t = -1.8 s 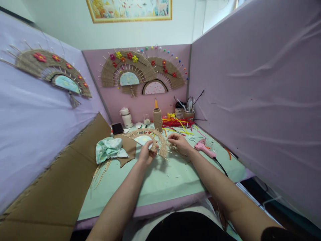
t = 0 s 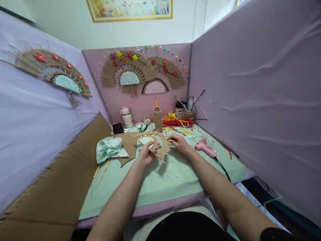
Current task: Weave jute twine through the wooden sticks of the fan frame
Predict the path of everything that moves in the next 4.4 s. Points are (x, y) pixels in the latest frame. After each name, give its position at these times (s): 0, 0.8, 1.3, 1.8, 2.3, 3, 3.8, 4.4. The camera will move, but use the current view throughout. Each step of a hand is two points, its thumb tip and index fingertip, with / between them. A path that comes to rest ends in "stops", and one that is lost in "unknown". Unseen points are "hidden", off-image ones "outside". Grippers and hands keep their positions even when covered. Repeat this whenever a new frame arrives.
loose jute twine strand: (171, 146) (173, 145) (173, 147) (173, 147) (174, 148) (175, 148) stops
left hand: (155, 141)/(158, 142) (157, 143)/(160, 145) (157, 143)/(161, 146) (156, 143)/(160, 146) (157, 143)/(160, 147) (155, 141)/(161, 144) (156, 142)/(162, 147) (158, 144)/(163, 149)

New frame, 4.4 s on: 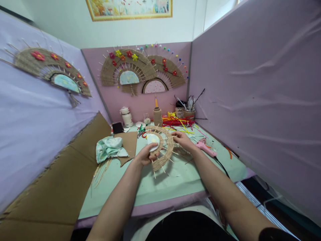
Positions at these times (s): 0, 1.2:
left hand: (158, 143)/(162, 149) (155, 147)/(155, 151)

